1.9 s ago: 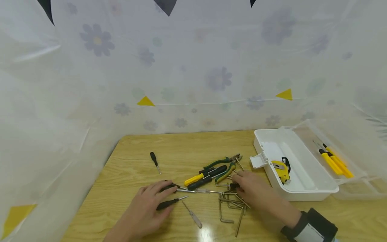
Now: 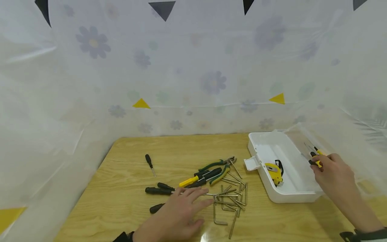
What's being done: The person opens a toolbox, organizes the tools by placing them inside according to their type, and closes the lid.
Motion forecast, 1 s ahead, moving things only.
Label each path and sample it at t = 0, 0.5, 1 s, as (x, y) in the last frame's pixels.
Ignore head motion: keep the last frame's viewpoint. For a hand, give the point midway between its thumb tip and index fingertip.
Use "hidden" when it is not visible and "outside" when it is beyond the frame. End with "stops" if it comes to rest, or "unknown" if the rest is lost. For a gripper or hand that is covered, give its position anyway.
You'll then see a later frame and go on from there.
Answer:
small black screwdriver: (310, 161) (299, 153) (300, 154)
left hand: (211, 210) (202, 208) (160, 193)
right hand: (315, 166) (301, 160) (223, 180)

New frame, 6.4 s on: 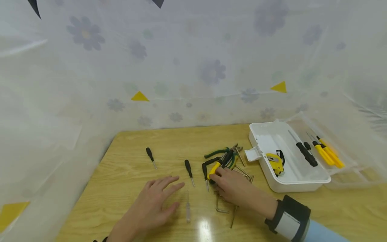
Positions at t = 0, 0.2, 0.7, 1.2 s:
right hand: (215, 182) (215, 184) (217, 186) (225, 177)

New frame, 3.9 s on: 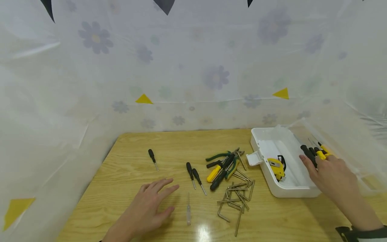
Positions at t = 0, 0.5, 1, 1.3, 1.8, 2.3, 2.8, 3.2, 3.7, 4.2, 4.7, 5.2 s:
large black screwdriver: (307, 152) (304, 146) (294, 148) stops
clear tester screwdriver: (188, 212) (188, 212) (188, 212) (188, 214) (197, 211) (205, 208) (243, 176) (279, 158) (310, 160) (310, 162) (304, 163) hidden
left hand: (178, 197) (175, 197) (165, 190) (161, 193) (157, 193) (159, 194) (160, 192) (173, 192) (192, 196) (193, 198) (189, 198) (171, 190)
right hand: (312, 165) (303, 158) (217, 186) (190, 210) (185, 226) (211, 215) (245, 181) (282, 166) (314, 162) (312, 165) (298, 158) (237, 171)

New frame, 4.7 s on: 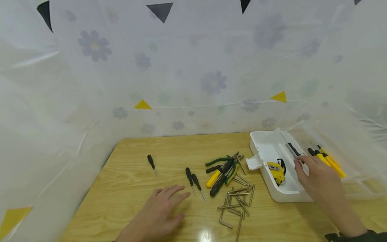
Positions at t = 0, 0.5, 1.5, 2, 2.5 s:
small black screwdriver: (197, 184) (197, 184) (199, 206) (209, 198) (215, 201)
left hand: (189, 204) (171, 197) (156, 195) stops
right hand: (297, 161) (237, 176) (214, 204) (210, 198) (214, 198)

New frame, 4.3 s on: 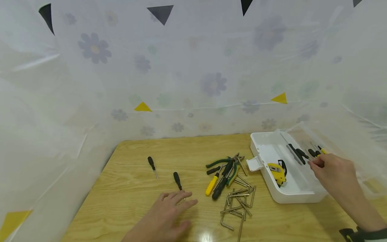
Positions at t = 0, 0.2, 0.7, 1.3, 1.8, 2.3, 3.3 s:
small black screwdriver: (304, 155) (302, 153) (296, 149) (302, 149) stops
yellow-handled screwdriver: (213, 182) (213, 182) (213, 182) (213, 182) (213, 182) (207, 187) (213, 184)
small black screwdriver: (215, 170) (215, 170) (215, 170) (215, 170) (215, 170) (206, 169) (189, 170)
left hand: (195, 210) (195, 211) (192, 211) (178, 202) stops
right hand: (313, 168) (311, 166) (309, 159) (271, 161) (213, 188) (205, 202) (223, 191)

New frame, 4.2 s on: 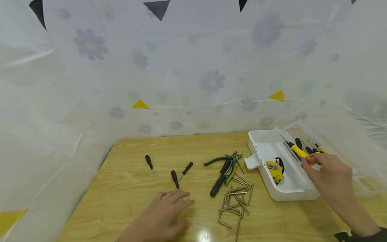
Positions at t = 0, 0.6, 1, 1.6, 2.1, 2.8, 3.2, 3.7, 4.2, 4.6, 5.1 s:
large black screwdriver: (218, 184) (218, 184) (218, 184) (218, 184) (218, 184) (220, 182) (220, 186) (219, 192) (218, 203) stops
medium black screwdriver: (226, 167) (226, 167) (226, 167) (226, 167) (226, 167) (209, 176) (200, 190) (191, 185) (197, 183) (197, 200) (204, 192)
left hand: (192, 210) (195, 209) (192, 208) (187, 207) (174, 201) (174, 202) (174, 202) (174, 203) (172, 203) (173, 204) (168, 202)
right hand: (307, 161) (308, 165) (308, 163) (297, 158) (227, 184) (211, 203) (210, 202) (202, 190) (197, 188) (198, 201) (209, 197)

